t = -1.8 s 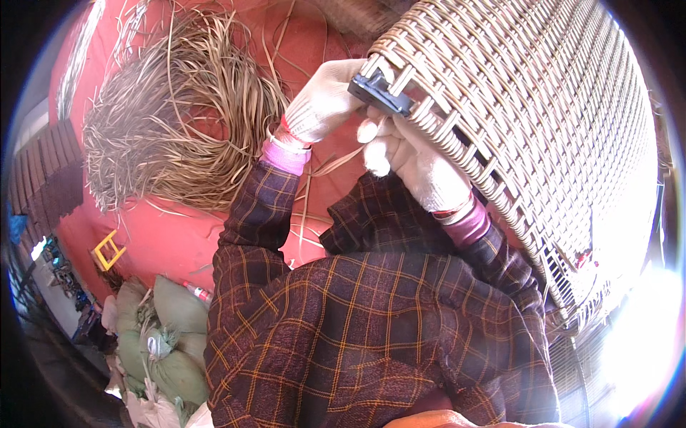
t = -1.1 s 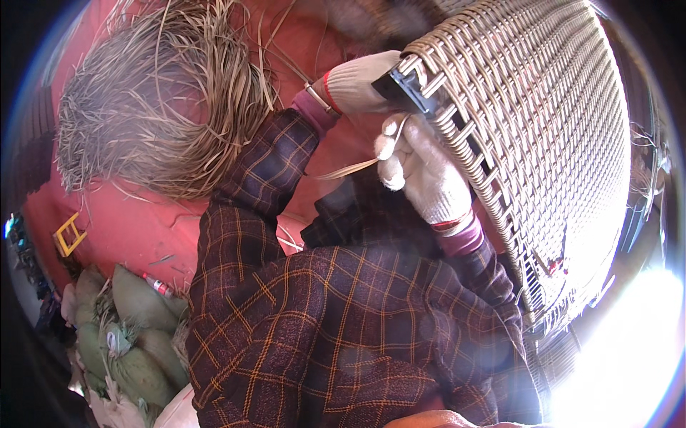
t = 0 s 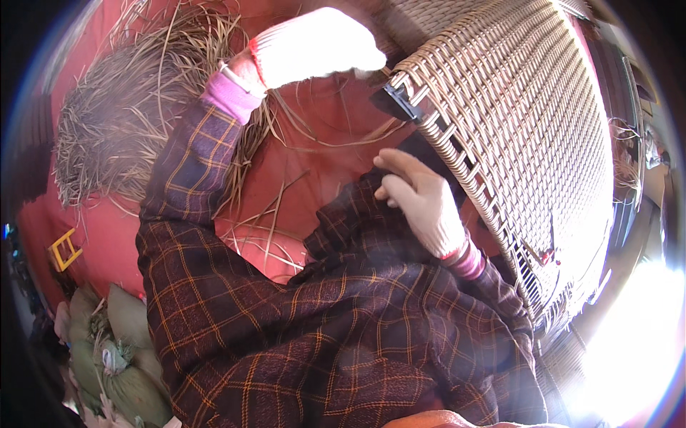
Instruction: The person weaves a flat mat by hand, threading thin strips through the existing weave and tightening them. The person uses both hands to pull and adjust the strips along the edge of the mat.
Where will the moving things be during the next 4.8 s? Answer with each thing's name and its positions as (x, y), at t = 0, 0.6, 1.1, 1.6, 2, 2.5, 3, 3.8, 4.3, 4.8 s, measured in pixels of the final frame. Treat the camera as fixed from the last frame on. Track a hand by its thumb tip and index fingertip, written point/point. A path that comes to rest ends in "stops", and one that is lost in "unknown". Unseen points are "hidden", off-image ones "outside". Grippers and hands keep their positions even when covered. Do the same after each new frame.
thin tan weaving strips: (332, 142) (445, 112) (529, 144) (534, 169) (518, 176) (500, 64) (563, 174) (522, 141) (500, 145) (491, 169)
left hand: (367, 68)/(373, 65) (459, 236)/(484, 219) (520, 235)/(517, 225) (370, 92)/(378, 71) (424, 52)/(439, 47) (372, 10)/(389, 5) (547, 177)/(575, 174) (508, 114)/(523, 106) (453, 121)/(487, 113) (461, 142)/(472, 141)
right hand: (393, 178)/(381, 164) (468, 148)/(443, 136) (529, 142)/(518, 144) (569, 212)/(540, 215) (565, 228)/(529, 226) (609, 219)/(608, 212) (545, 186)/(540, 162) (528, 162)/(518, 139) (516, 174)/(502, 157) (506, 198)/(495, 193)

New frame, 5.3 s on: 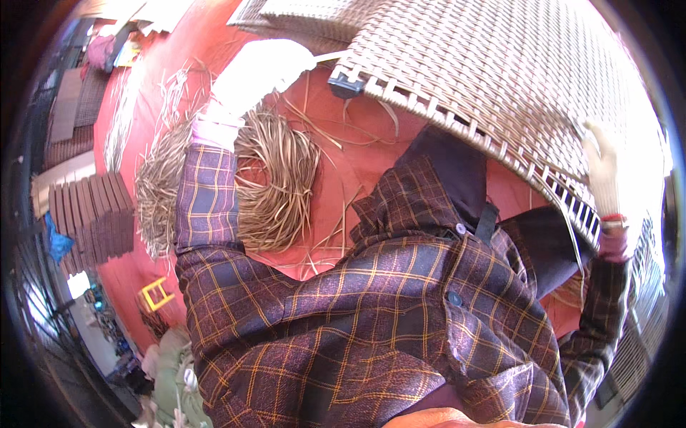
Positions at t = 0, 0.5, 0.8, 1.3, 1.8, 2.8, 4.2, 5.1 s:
thin tan weaving strips: (330, 57) (319, 71) (323, 70) (333, 71) (322, 71) (320, 62) (330, 61) (361, 60)
metal weaving tool with red cord: (594, 149) (594, 144) (581, 100) (398, 116) (381, 122) (390, 87) (380, 78) (382, 71)
left hand: (300, 66)/(310, 63) (283, 83)/(307, 79) (293, 84)/(314, 76) (308, 87)/(324, 74) (293, 89)/(308, 76) (293, 71)/(308, 74) (305, 71)/(323, 70) (338, 71)/(344, 73)
right hand: (584, 133)/(583, 119) (600, 145)/(602, 137) (577, 101)/(570, 95) (406, 110)/(398, 124) (406, 135)/(400, 152) (421, 93)/(415, 109) (404, 80)/(404, 97) (385, 69)/(398, 88)

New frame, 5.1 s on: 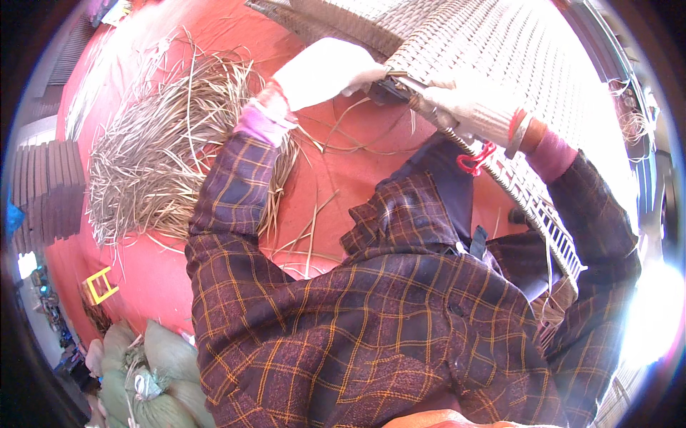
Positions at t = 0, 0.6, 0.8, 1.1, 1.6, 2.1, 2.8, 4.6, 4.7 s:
thin tan weaving strips: (392, 73) (372, 63) (371, 61) (389, 70) (389, 73) (390, 78) (394, 84) (419, 99) (420, 98)
metal weaving tool with red cord: (429, 94) (414, 87) (410, 84) (462, 107) (421, 197) (461, 143) (439, 120) (451, 120) (449, 119)
left hand: (369, 77)/(370, 80) (355, 65)/(360, 59) (353, 65)/(358, 61) (379, 59)/(388, 50) (374, 71)/(385, 67) (374, 74)/(379, 69) (376, 75)/(383, 71) (382, 84)/(401, 81) (381, 84)/(404, 84)
right hand: (422, 90)/(424, 110) (397, 71)/(407, 91) (389, 76)/(398, 90) (450, 95)/(453, 109) (434, 217)/(421, 222) (474, 157)/(468, 172) (444, 126)/(442, 135) (455, 127)/(458, 123) (455, 129)/(456, 121)

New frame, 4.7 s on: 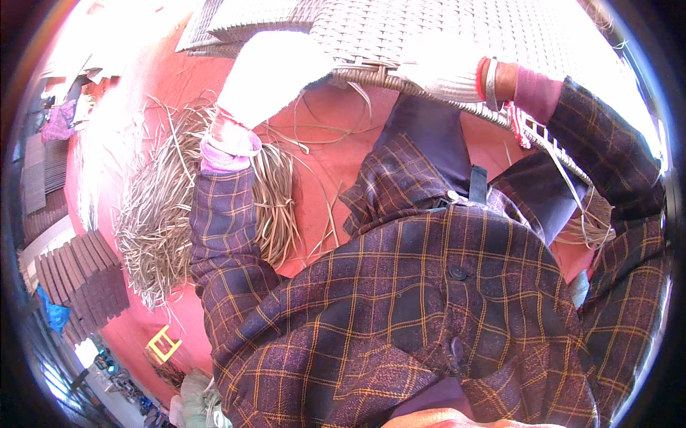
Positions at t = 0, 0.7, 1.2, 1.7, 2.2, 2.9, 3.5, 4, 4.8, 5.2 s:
thin tan weaving strips: (348, 62) (353, 62) (357, 61) (365, 62) (387, 55) (411, 56) (394, 68) (408, 67) (457, 77) (445, 80)
metal weaving tool with red cord: (394, 67) (387, 67) (386, 67) (391, 70) (413, 67) (431, 158) (460, 90) (425, 76) (498, 111) (476, 97)
left hand: (304, 69)/(326, 57) (316, 67)/(332, 57) (318, 64)/(333, 55) (327, 65)/(340, 57) (355, 55)/(367, 42) (344, 62)/(369, 48) (342, 63)/(368, 54) (377, 71)/(387, 62) (395, 70)/(415, 58) (397, 75)/(411, 67)
right hand: (403, 74)/(405, 66) (392, 72)/(391, 65) (390, 68)/(386, 59) (389, 68)/(385, 58) (428, 64)/(422, 50) (455, 177)/(447, 186) (486, 104)/(476, 91) (433, 80)/(428, 68) (522, 122)/(521, 112) (509, 107)/(505, 92)

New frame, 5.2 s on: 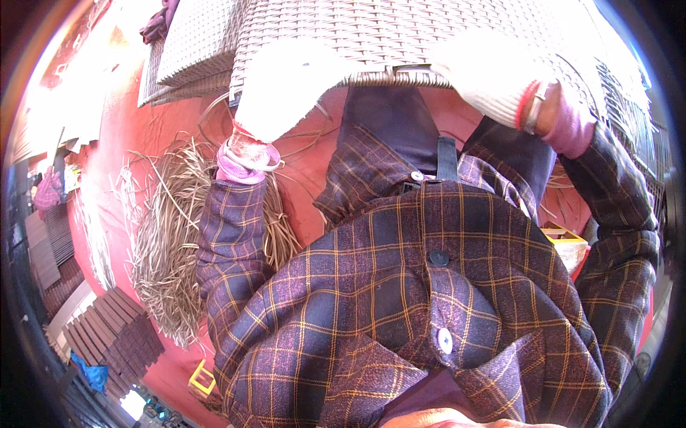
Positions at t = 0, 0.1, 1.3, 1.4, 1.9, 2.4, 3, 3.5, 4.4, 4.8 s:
thin tan weaving strips: (375, 64) (365, 68) (431, 38) (435, 32) (355, 53) (390, 72) (393, 89) (434, 61) (246, 125) (231, 108)
metal weaving tool with red cord: (423, 68) (408, 67) (486, 37) (456, 24) (375, 37) (402, 11) outside stops
left hand: (327, 76)/(338, 64) (325, 77)/(336, 64) (399, 51)/(411, 41) (395, 51)/(405, 41) (309, 79)/(304, 58) (317, 86)/(308, 65) (312, 89)/(306, 65) (330, 94)/(314, 63) (209, 142)/(209, 139) (207, 121)/(209, 128)
right hand: (451, 69)/(445, 54) (431, 67)/(422, 53) (481, 55)/(486, 78) (453, 48)/(454, 66) (396, 53)/(394, 47) (557, 25)/(549, 17) (430, 39)/(422, 28) (513, 50)/(501, 38) (438, 69)/(428, 55) (436, 70)/(427, 56)

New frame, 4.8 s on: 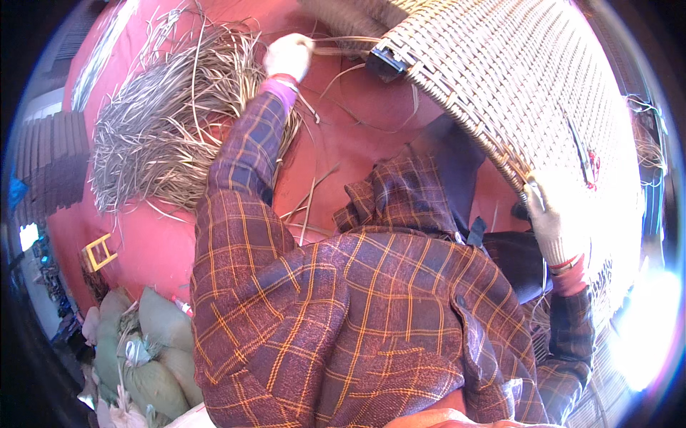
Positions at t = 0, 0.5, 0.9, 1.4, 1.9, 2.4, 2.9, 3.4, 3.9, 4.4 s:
thin tan weaving strips: (338, 45) (334, 10) (326, 8) (317, 18) (304, 18) (461, 123) (520, 176) (502, 170) (504, 168) (438, 167)
woven wicker mat panel: (525, 91) (525, 91) (525, 91) (525, 91) (525, 91) (559, 103) (531, 102) (544, 105) (557, 121) (546, 131)
left hand: (313, 37)/(306, 43) outside outside (258, 13)/(263, 10) outside (388, 47)/(387, 60) (371, 68)/(379, 51) (391, 56)/(381, 52) (443, 46)/(436, 22) (421, 51)/(406, 17)
right hand: (531, 191)/(535, 179) (535, 186)/(535, 178) (534, 175)/(532, 187) (529, 172)/(529, 186) (542, 180)/(537, 192) (516, 180)/(521, 181) (606, 213)/(607, 210) (532, 190)/(536, 175) (535, 191)/(534, 187) (512, 197)/(500, 172)

